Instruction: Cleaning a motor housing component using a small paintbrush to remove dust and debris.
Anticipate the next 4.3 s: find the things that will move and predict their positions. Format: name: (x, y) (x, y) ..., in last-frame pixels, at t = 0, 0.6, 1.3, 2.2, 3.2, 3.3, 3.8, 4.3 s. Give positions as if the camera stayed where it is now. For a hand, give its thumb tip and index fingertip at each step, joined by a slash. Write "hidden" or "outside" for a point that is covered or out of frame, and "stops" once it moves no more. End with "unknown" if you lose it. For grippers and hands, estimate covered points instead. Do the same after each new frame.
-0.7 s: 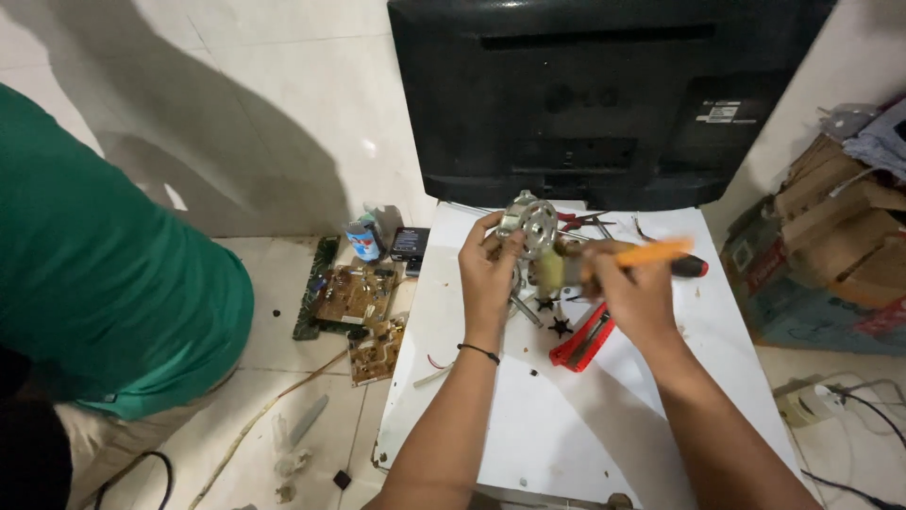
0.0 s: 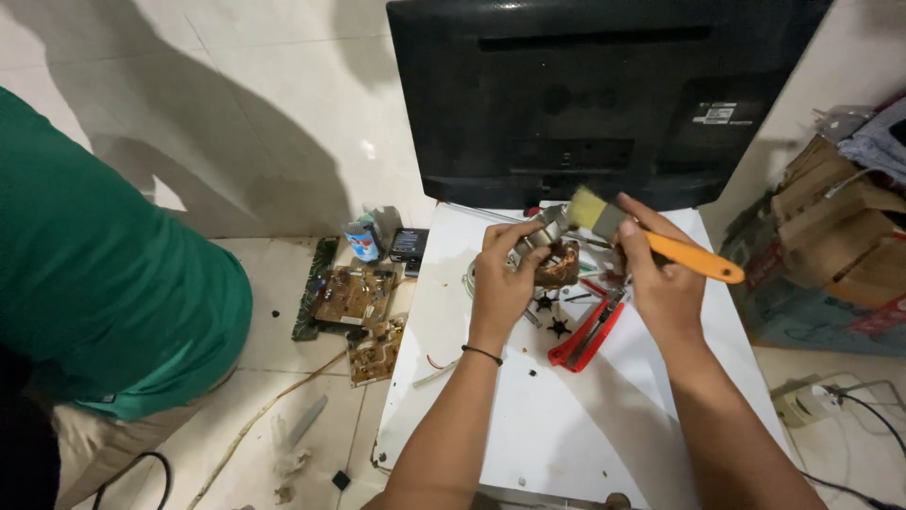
silver metal motor housing: (541, 232) (539, 241) (540, 242) (529, 239) (524, 243) (524, 244) (533, 244) (564, 254)
paintbrush with orange handle: (654, 241) (639, 243) (656, 239) (629, 244) (647, 232) (631, 242) (648, 230) (622, 242)
left hand: (551, 251)/(543, 227) (550, 250)/(547, 228) (544, 251)/(546, 234) (525, 248)/(527, 230) (531, 240)/(520, 245) (537, 239)/(524, 243) (514, 222)/(516, 234) (559, 254)/(552, 239)
right hand: (626, 230)/(624, 203) (617, 229)/(605, 216) (636, 220)/(626, 204) (605, 236)/(602, 226) (639, 216)/(615, 209) (598, 231)/(594, 248) (641, 216)/(634, 190) (581, 256)/(605, 210)

